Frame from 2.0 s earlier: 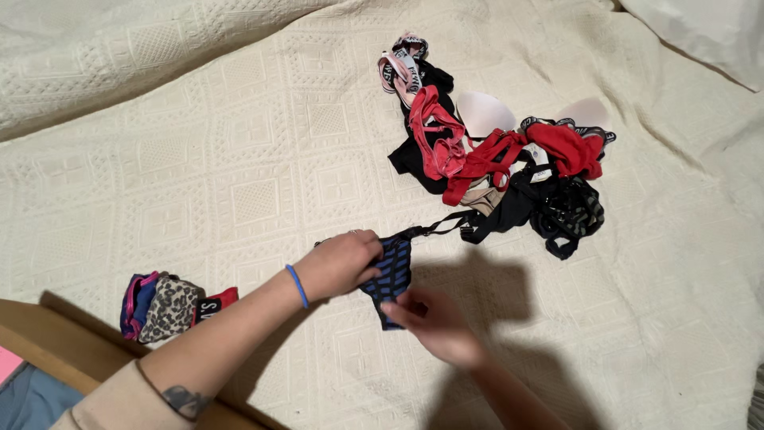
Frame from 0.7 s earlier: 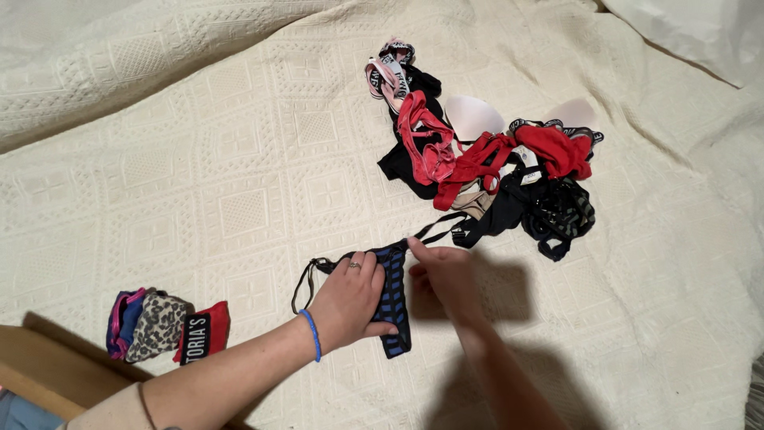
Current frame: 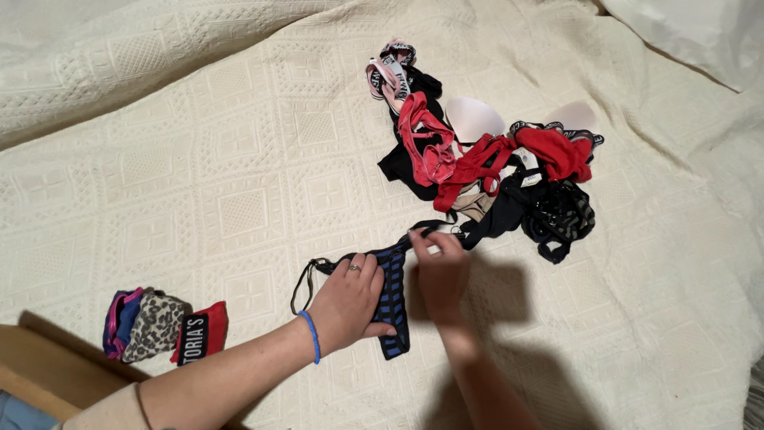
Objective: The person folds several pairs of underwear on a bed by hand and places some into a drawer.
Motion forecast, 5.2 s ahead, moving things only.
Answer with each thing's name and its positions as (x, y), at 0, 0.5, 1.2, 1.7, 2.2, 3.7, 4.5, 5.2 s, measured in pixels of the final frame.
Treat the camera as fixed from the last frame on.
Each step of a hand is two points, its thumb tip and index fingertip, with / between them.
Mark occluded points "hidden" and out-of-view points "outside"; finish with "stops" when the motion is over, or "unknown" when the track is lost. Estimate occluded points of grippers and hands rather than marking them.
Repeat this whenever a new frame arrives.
blue and black striped thong: (387, 288) (387, 289) (386, 289) (388, 288) (386, 286) (381, 279) (368, 277) (369, 273)
left hand: (393, 336)/(370, 268) (393, 335)/(369, 268) (393, 337)/(367, 276) (394, 336)/(366, 282) (389, 307)/(404, 246) (319, 275)/(315, 254) (282, 249)/(280, 251) (268, 249)/(252, 240)
right hand: (414, 235)/(423, 241) (486, 208)/(477, 218) (444, 225)/(470, 190) (433, 236)/(425, 226) (423, 243)/(417, 230) (382, 365)/(376, 342) (369, 296)/(368, 271) (372, 302)/(362, 268)

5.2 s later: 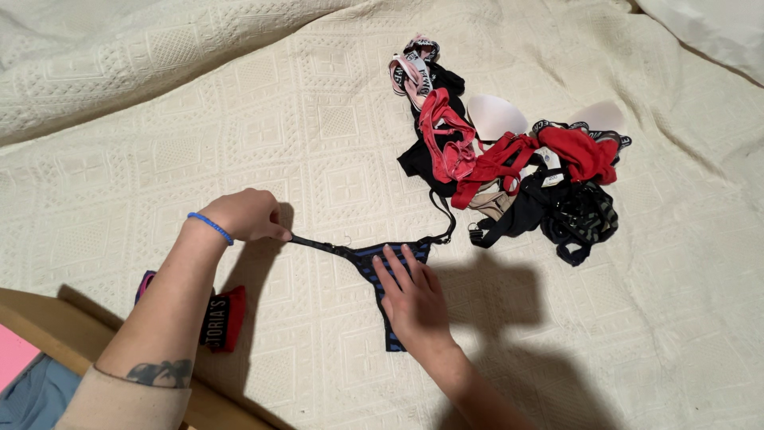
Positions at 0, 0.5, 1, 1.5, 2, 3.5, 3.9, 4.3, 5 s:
blue and black striped thong: (384, 266) (387, 269) (402, 273) (404, 284) stops
left hand: (286, 239)/(272, 230) (282, 230)/(267, 228) (409, 305)/(399, 265) (401, 333)/(399, 258) (401, 337)/(403, 256) (402, 339)/(410, 249) (403, 338)/(409, 254) stops
right hand: (386, 295)/(378, 260) (383, 295)/(376, 263) (385, 296)/(391, 274) (419, 298)/(432, 279) (452, 223)/(460, 219) (439, 247)/(440, 234) (430, 250)/(443, 231) (417, 250)/(443, 223) (414, 254)/(437, 257)

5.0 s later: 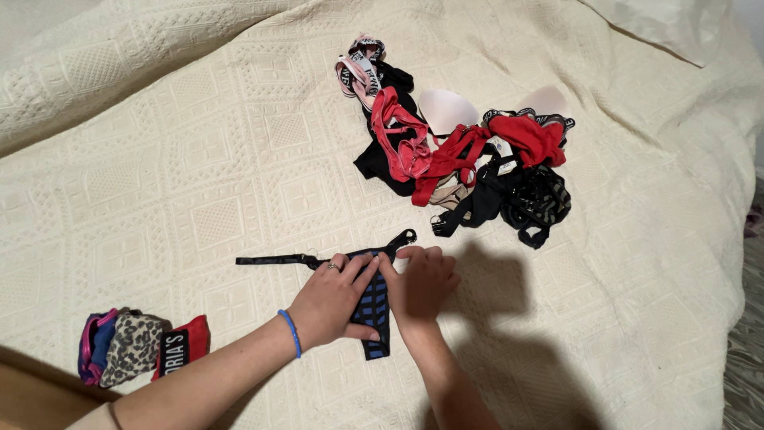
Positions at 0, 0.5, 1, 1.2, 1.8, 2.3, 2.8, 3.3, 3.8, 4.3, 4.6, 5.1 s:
blue and black striped thong: (372, 294) (370, 294) (354, 265) (351, 266) (346, 270) stops
left hand: (374, 341)/(373, 259) (376, 341)/(373, 260) (373, 340)/(359, 274) (373, 338)/(357, 285) (370, 342)/(348, 318) (295, 254)/(286, 253) (249, 260)/(244, 249) (266, 252)/(285, 257) (259, 252)/(283, 257) (273, 252)/(287, 257) (296, 260)/(305, 256) (315, 258)/(322, 257)
right hand: (381, 257)/(404, 258) (383, 258)/(394, 255) (369, 267)/(369, 258) (363, 273)/(361, 260) (354, 282)/(348, 264) (345, 295)/(353, 267) stops

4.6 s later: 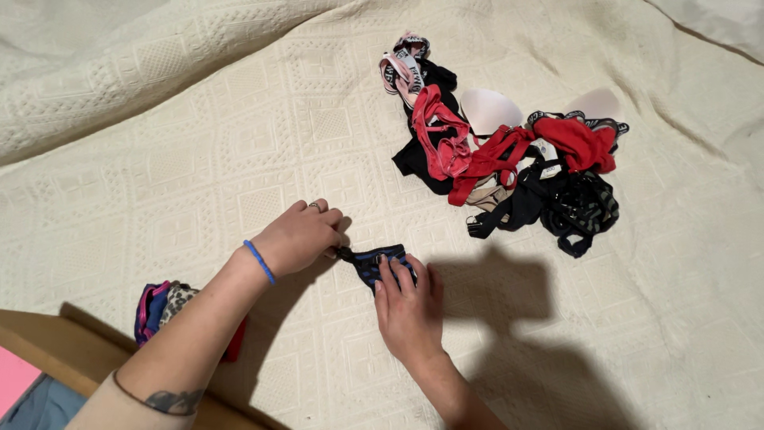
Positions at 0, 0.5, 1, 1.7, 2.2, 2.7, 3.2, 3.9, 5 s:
left hand: (332, 251)/(341, 248) (350, 250)/(357, 250) (338, 252)/(332, 255) (353, 262)/(328, 257) (354, 262)/(329, 255) (352, 260)/(329, 255) (355, 257)/(332, 253) (322, 257)/(329, 251) (358, 267)/(367, 255)
right hand: (377, 286)/(385, 263) (375, 285)/(385, 262) (375, 286)/(383, 261) (373, 292)/(382, 257) (376, 298)/(376, 266) (373, 301)/(367, 265) (373, 298)/(365, 261) (372, 299)/(363, 260) (373, 300)/(375, 262)

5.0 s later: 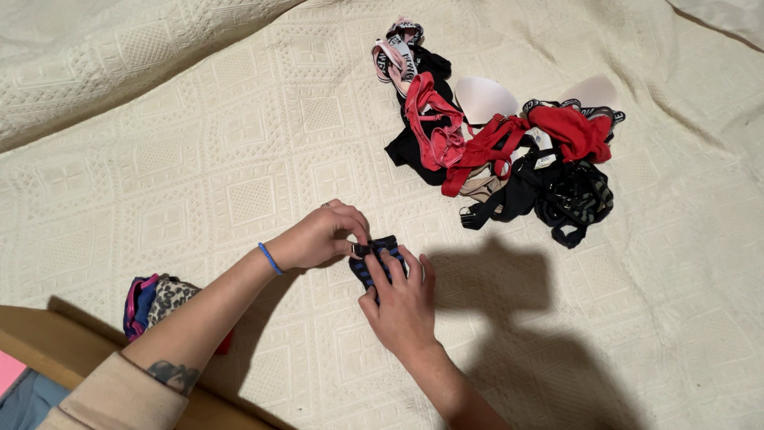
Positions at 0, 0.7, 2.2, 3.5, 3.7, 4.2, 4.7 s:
blue and black striped thong: (375, 262) (377, 266) (385, 280) (385, 268) (385, 264) (384, 258) (383, 255)
left hand: (355, 258)/(363, 246) (376, 258)/(375, 246) (381, 256)/(371, 238) (376, 261)/(371, 246) (381, 259)/(381, 241) (372, 256)/(375, 249) (371, 258)/(374, 252)
right hand: (370, 291)/(371, 253) (375, 287)/(386, 267) (406, 344)/(392, 313) (389, 310)/(386, 291) (391, 303)/(385, 288) (388, 283)/(376, 267) (392, 279)/(382, 261)

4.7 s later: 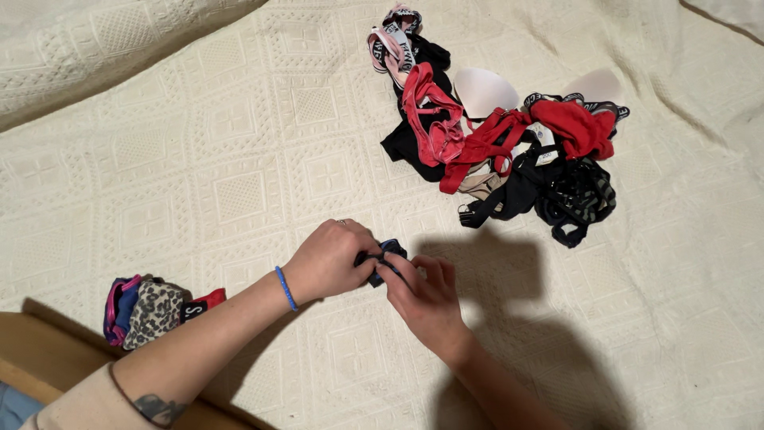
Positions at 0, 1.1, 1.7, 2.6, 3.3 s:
left hand: (371, 262)/(374, 256) (364, 248)/(362, 247) (362, 242)/(358, 238) (386, 239)/(388, 229) (387, 236)/(388, 225)
right hand: (392, 283)/(382, 266) (377, 267)/(379, 246) (380, 275)/(369, 252) (397, 256)/(389, 238) (389, 251)/(403, 250)

